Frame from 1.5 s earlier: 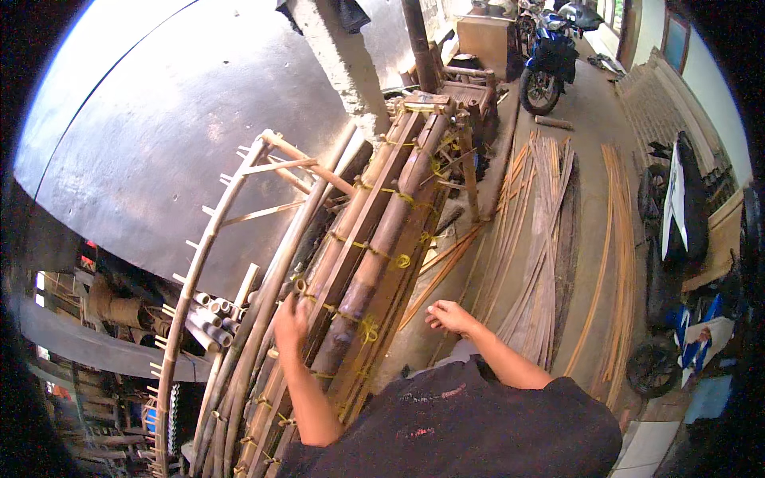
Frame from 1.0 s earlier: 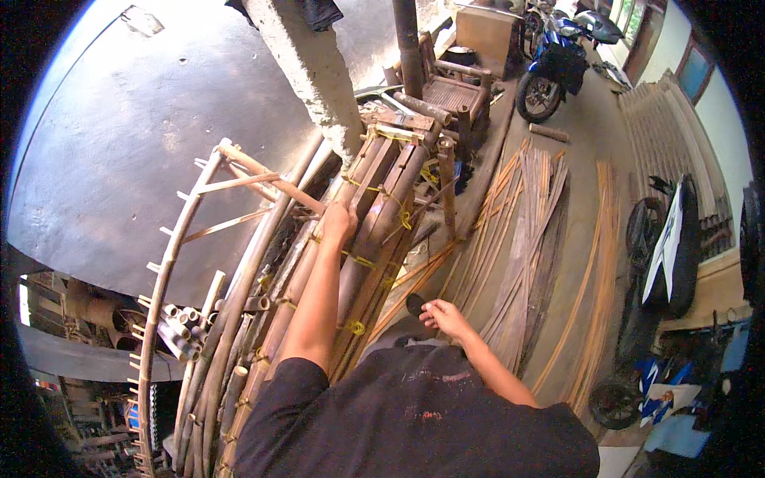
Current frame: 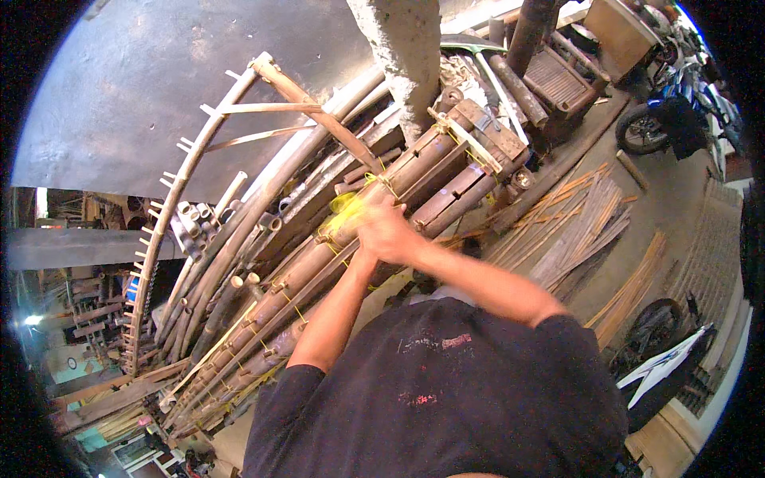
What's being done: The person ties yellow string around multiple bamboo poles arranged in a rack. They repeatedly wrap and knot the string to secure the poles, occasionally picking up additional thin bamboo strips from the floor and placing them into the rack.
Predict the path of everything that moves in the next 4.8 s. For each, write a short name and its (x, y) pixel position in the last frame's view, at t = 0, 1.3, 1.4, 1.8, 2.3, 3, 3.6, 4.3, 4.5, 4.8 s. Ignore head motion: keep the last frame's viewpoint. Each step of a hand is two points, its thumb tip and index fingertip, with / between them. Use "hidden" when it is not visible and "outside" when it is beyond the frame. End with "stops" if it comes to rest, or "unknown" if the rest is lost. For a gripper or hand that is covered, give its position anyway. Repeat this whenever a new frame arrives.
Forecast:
long flat bamboo strip: (380, 227) (403, 214) (404, 213) (404, 209) (354, 253) (295, 306) stops
yellow string: (460, 141) (484, 169) (478, 157) (433, 147) (466, 152) (469, 145) stops
yellow string: (356, 213) (403, 198) stops
yellow string: (335, 253) (335, 253) (335, 253) (335, 253) (343, 257) (355, 263) (347, 275) (347, 255) stops
yellow string: (293, 305) (293, 305) (293, 305) (293, 305) (293, 305) (293, 305) (293, 305) (293, 305) (293, 305) (261, 320)
left hand: (392, 215)/(388, 206) (455, 161)/(450, 161) (456, 163)/(452, 160) (457, 158)/(454, 158) (411, 84)/(414, 90) (353, 261)/(342, 249) (342, 255)/(346, 254) (280, 230)/(279, 223) (295, 291)/(291, 282) (306, 291)/(305, 283)
right hand: (358, 230)/(363, 230) (522, 182)/(513, 179) (490, 159)/(488, 154) (417, 117)/(426, 137) (489, 211)/(492, 220) (391, 253)/(382, 263) (353, 332)/(374, 326) (485, 335)/(475, 326) (357, 320)/(341, 326) (261, 299)/(272, 293)

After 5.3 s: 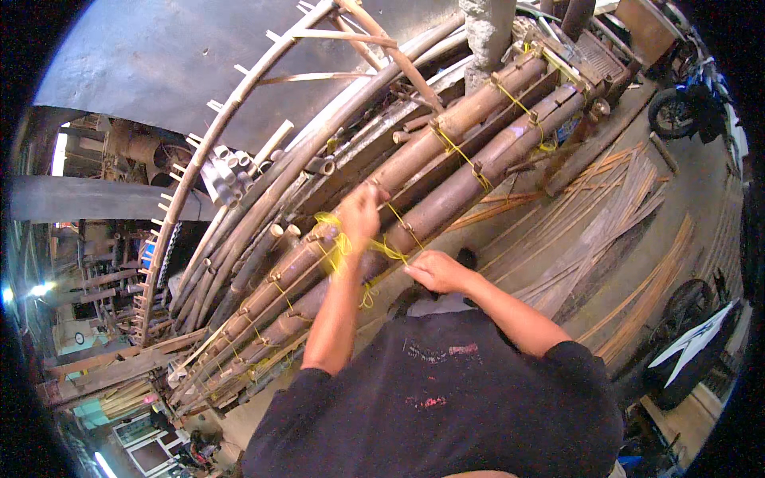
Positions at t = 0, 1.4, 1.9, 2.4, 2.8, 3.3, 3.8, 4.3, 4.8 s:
yellow string: (388, 239) (378, 210) (378, 210) (378, 210) (378, 210) (378, 210) (378, 210) (378, 210) hidden
yellow string: (329, 257) (318, 314) (328, 262) (321, 261) stops
yellow string: (282, 293) hidden hidden (261, 298) (251, 339) (285, 304) (283, 296) stops
left hand: (371, 187)/(376, 188) (324, 255)/(327, 250) (305, 203)/(308, 202) (298, 287)/(293, 280) (290, 287)/(294, 282) (271, 243)/(276, 241) (274, 316)/(269, 308) (260, 316)/(265, 312) (237, 285)/(237, 275)
right hand: (409, 275)/(422, 276) (311, 299)/(328, 289) (338, 317)/(344, 311) (255, 314)/(256, 311) (261, 317)/(275, 318) (305, 345)/(314, 341) (229, 341)/(233, 336) (265, 370)/(280, 370) (275, 373)/(273, 366)

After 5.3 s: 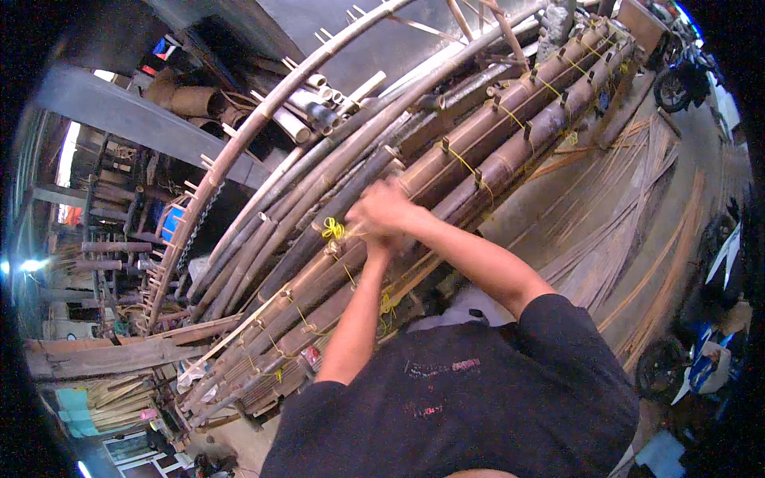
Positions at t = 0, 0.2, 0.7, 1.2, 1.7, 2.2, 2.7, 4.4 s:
yellow string: (337, 229) (360, 186) (394, 215) (397, 217) (397, 217) (397, 217) (397, 217) hidden
yellow string: (347, 272) (347, 272) (348, 277) (350, 281) (317, 268) (397, 214) (397, 214) hidden
yellow string: hidden hidden hidden (298, 304) (322, 291) (351, 276) (341, 275) (341, 275)
yellow string: hidden hidden hidden hidden hidden hidden (337, 305) (303, 308)
yellow string: hidden hidden hidden hidden hidden hidden (260, 342) (217, 311)
left hand: (399, 215)/(395, 207) (392, 214)/(392, 210) (361, 167)/(364, 169) (346, 264)/(342, 258) (345, 261)/(346, 257) (322, 219)/(323, 220) (310, 304)/(303, 294) (281, 325)/(281, 318)
right hand: (356, 219)/(361, 220) (365, 198)/(372, 210) (432, 258)/(433, 267) (377, 278)/(370, 284) (313, 285)/(325, 286) (377, 302)/(377, 312) (300, 311)/(293, 315) (245, 320)/(260, 313)

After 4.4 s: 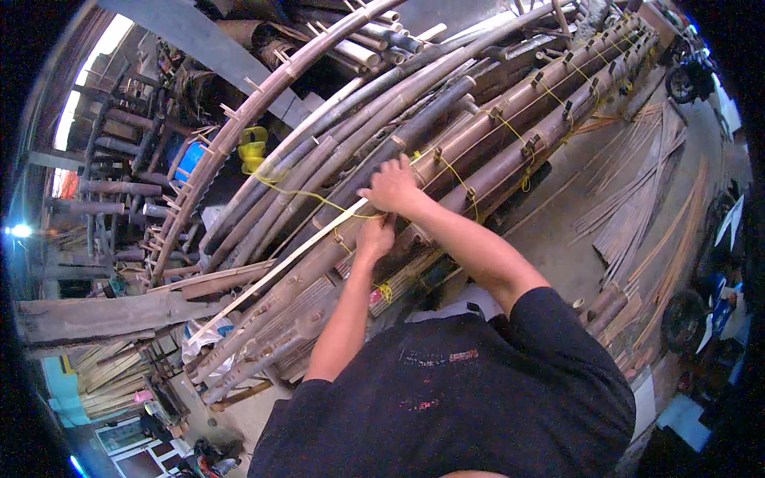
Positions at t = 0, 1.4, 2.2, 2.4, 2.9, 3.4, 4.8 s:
yellow string: (305, 194) (396, 214) stops
yellow string: (343, 245) (268, 312) (256, 257) (263, 267) (297, 235) (282, 258) (335, 219)
left hand: (390, 216)/(384, 212) (357, 258)/(350, 252) (355, 254)/(353, 250) (357, 260)/(353, 251) (324, 260)/(326, 247) (302, 270)/(308, 266) (338, 253)/(341, 241)
right hand: (349, 203)/(365, 198) (265, 299)/(279, 300) (253, 230)/(272, 253) (263, 247)/(279, 255) (310, 250)/(310, 242) (309, 270)/(312, 262) (325, 246)/(334, 241)

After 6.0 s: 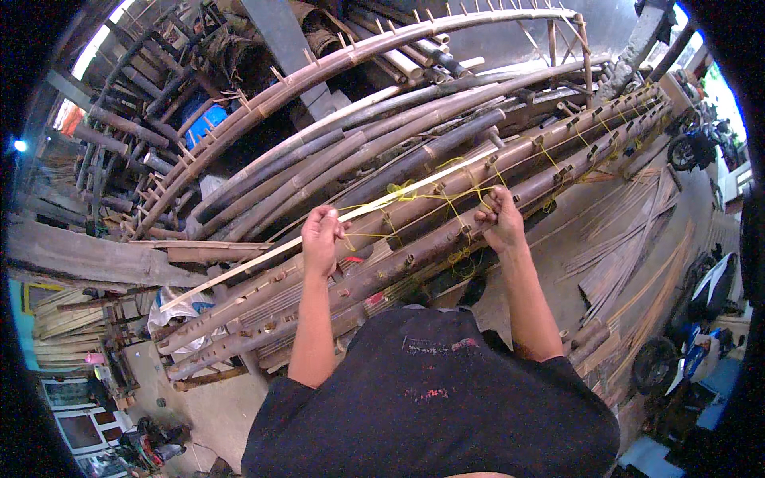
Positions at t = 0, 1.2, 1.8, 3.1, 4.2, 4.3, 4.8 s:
long flat bamboo strip: hidden hidden hidden (647, 260) (648, 257) (655, 258) (684, 207)
yellow string: (406, 197) (316, 213) (398, 242) hidden hidden hidden hidden
left hand: (337, 209)/(339, 212) (391, 234)/(389, 236) (382, 181)/(384, 187) (599, 247)/(592, 243) (586, 254)/(581, 253) (587, 254)/(582, 254) (665, 218)/(659, 227)
right hand: (501, 183)/(499, 195) (342, 199)/(361, 191) (393, 302)/(406, 304) (602, 302)/(598, 305) (607, 304)/(610, 306) (615, 299)/(616, 302) (655, 249)/(651, 250)

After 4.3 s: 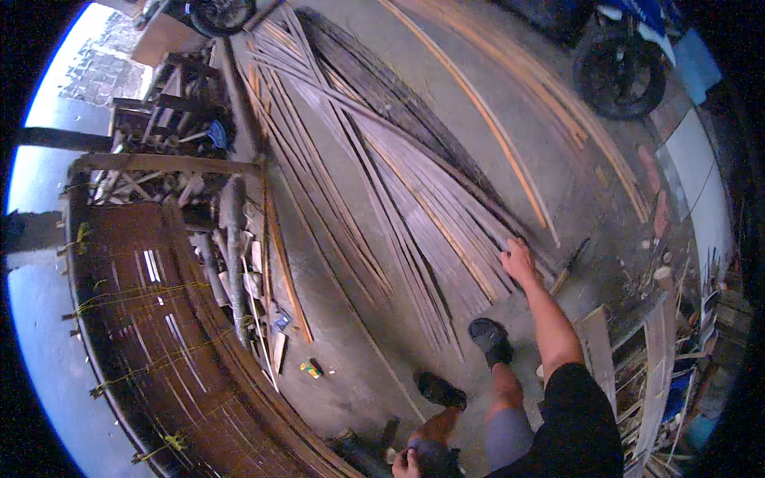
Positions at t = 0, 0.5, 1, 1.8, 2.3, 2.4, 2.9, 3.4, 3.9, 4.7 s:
long flat bamboo strip: (404, 136) (155, 243) (104, 455) (191, 454) (130, 372) (130, 372) (111, 304) (103, 293) (96, 322) (76, 297)
yellow string: hidden hidden hidden (66, 267) (66, 267) (66, 267) (66, 267) (68, 269) (54, 311) (74, 275)
left hand: (413, 447)/(414, 449) (264, 420)/(306, 391) outside outside (146, 474)/(149, 473) (98, 409)/(102, 408) (81, 290)/(86, 293) (81, 279)/(85, 281) (82, 274)/(85, 278) (82, 289)/(87, 289)
right hand: (503, 253)/(509, 246) (391, 474)/(397, 458) outside outside (162, 370)/(179, 371) (144, 342)/(161, 343) (125, 258)/(136, 263) (82, 253)/(87, 266) (59, 309)/(70, 306) (74, 280)/(81, 267)

